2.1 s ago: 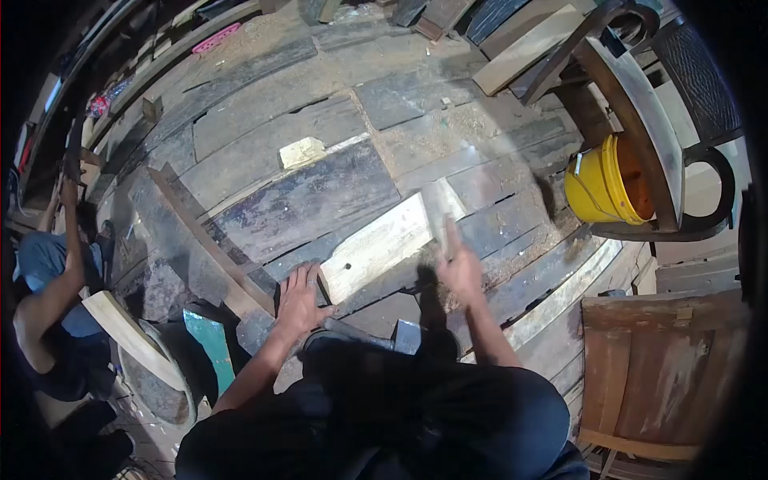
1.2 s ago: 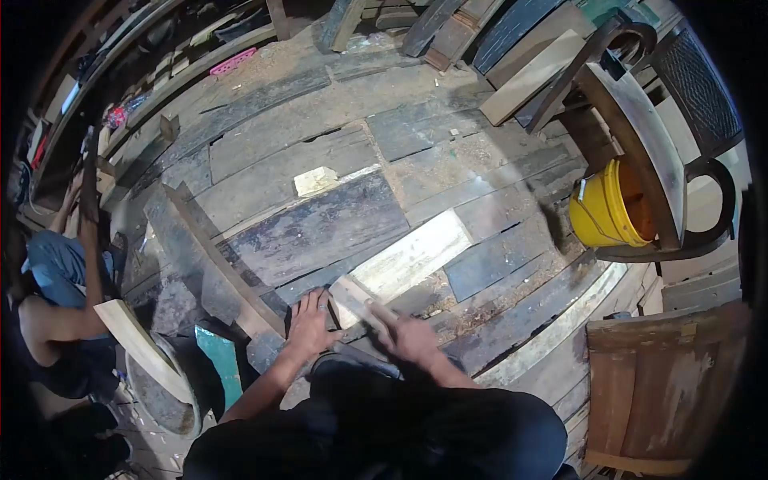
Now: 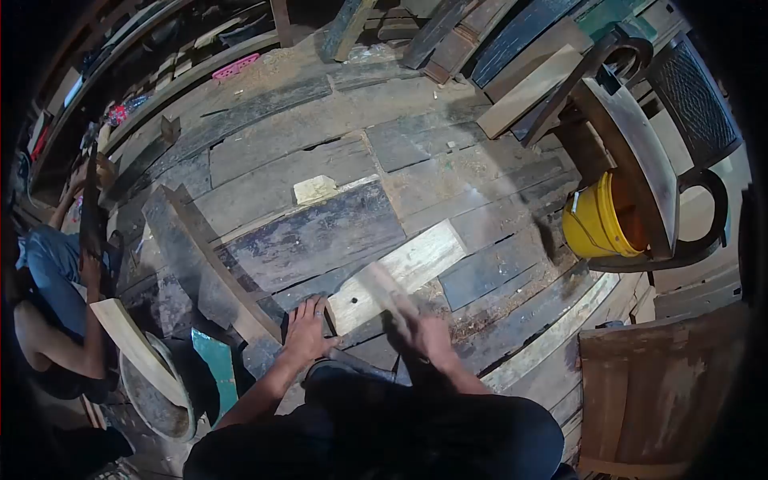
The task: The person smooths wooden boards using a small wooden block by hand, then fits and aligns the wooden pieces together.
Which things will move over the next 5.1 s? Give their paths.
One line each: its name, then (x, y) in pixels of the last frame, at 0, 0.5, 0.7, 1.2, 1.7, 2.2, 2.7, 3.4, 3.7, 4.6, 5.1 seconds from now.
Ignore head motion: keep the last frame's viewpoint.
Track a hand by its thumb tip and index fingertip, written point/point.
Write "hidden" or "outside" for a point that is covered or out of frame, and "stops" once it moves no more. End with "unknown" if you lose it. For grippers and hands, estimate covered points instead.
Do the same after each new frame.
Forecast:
wooden sanding block with handle: (390, 295) (364, 311) (440, 257) (412, 273) (378, 301) stops
right hand: (396, 322)/(396, 293) (381, 336)/(377, 308) (433, 286)/(446, 257) (416, 301)/(421, 270) (384, 335)/(388, 303) stops

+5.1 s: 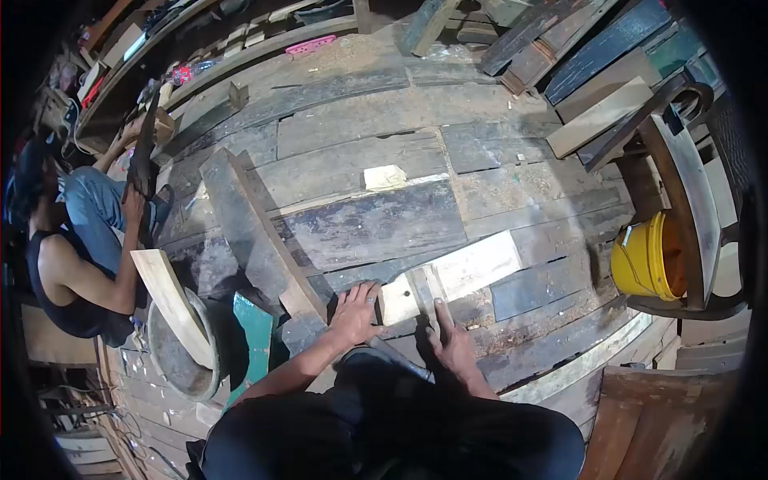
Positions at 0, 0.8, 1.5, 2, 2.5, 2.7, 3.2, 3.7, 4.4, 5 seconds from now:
wooden sanding block with handle: (428, 299) (419, 306) (418, 306) (461, 285) (452, 290) (453, 290) (413, 311) (479, 277) stops
right hand: (428, 332)/(439, 299) (419, 342)/(427, 310) (424, 341)/(431, 309) (453, 314)/(476, 286) (448, 322)/(465, 291) (448, 323)/(465, 292) (423, 344)/(430, 310) (468, 307)/(491, 281) stops

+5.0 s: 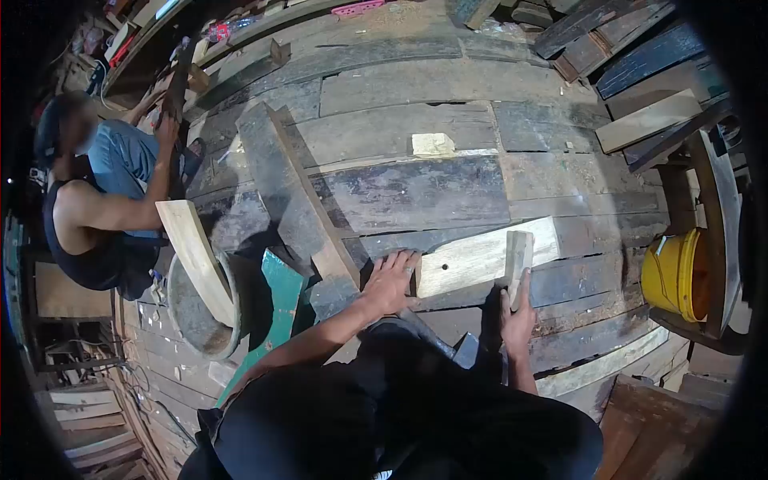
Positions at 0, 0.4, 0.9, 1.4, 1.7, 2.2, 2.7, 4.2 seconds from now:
wooden sanding block with handle: (517, 264) (517, 264) (518, 263) (518, 264) (518, 263) (517, 263) (507, 265) (457, 276)
right hand: (505, 292)/(529, 268) (505, 292)/(529, 268) (504, 293)/(527, 270) (504, 292)/(529, 269) (504, 291)/(529, 268) (505, 292)/(529, 268) (493, 295)/(515, 269) (462, 325)/(485, 284)

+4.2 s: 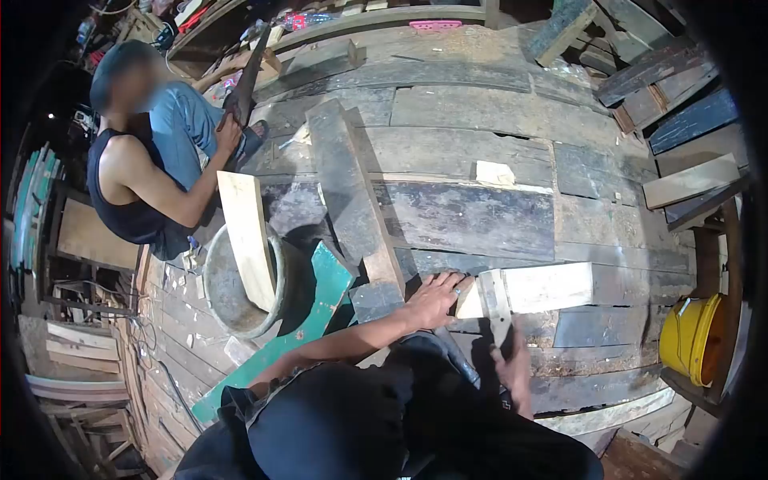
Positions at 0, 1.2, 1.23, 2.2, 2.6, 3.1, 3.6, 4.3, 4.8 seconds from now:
wooden sanding block with handle: (496, 304) (524, 299) (508, 303) (560, 302) (559, 302) (559, 303) (559, 302) (558, 302) (551, 303)
left hand: (453, 320)/(470, 275) (453, 320)/(467, 273) (453, 320)/(466, 274) (452, 320)/(465, 274) (459, 316)/(466, 273) (447, 297)/(464, 282) (457, 297)/(471, 284) (462, 305)/(470, 283) (462, 312)/(470, 283)
right hand: (491, 352)/(519, 316) (511, 340)/(541, 315) (505, 344)/(533, 319) (540, 333)/(568, 320) (540, 333)/(569, 320) (540, 333)/(568, 320) (540, 333)/(567, 320) (540, 331)/(569, 318) (532, 336)/(561, 322)

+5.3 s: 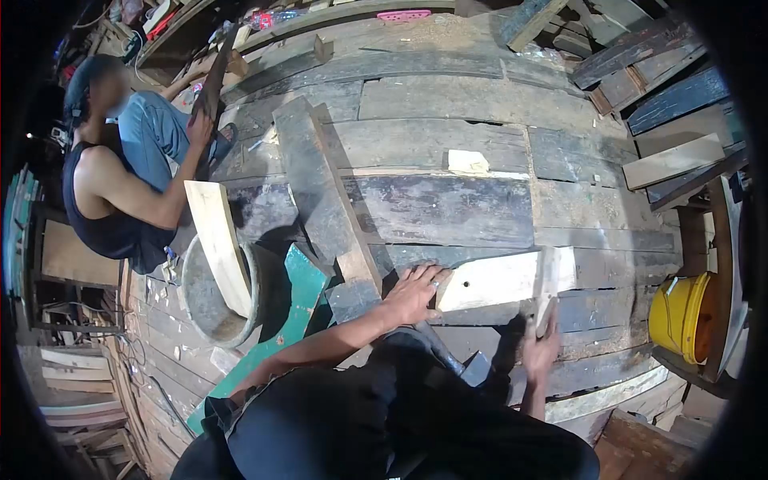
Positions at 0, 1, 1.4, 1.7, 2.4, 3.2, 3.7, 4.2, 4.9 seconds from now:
wooden sanding block with handle: (545, 287) (537, 291) (549, 287) (485, 297) (507, 294) (466, 299) (486, 294) (483, 294) (525, 288)
right hand: (532, 321)/(556, 301) (518, 324)/(540, 300) (531, 319)/(554, 299) (477, 341)/(493, 312) (502, 338)/(517, 310) (468, 341)/(476, 312) (478, 336)/(492, 307) (480, 338)/(491, 310) (515, 330)/(532, 302)

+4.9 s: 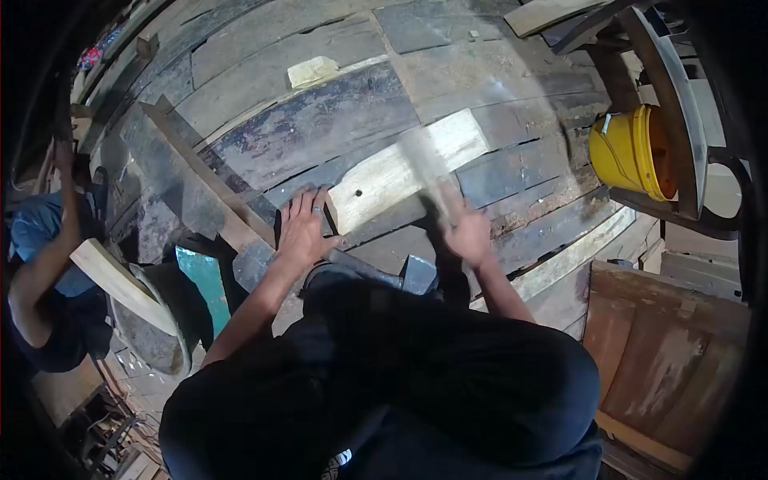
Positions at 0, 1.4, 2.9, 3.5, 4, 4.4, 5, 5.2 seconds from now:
wooden sanding block with handle: (430, 170) (374, 211) (377, 215) (450, 175) (471, 161) (429, 167) (469, 145) (362, 203)
right hand: (438, 218)/(444, 183) (405, 249)/(393, 216) (407, 257)/(399, 222) (451, 218)/(463, 184) (462, 203)/(480, 175) (436, 214)/(442, 178) (453, 191)/(474, 157) (402, 238)/(401, 202)

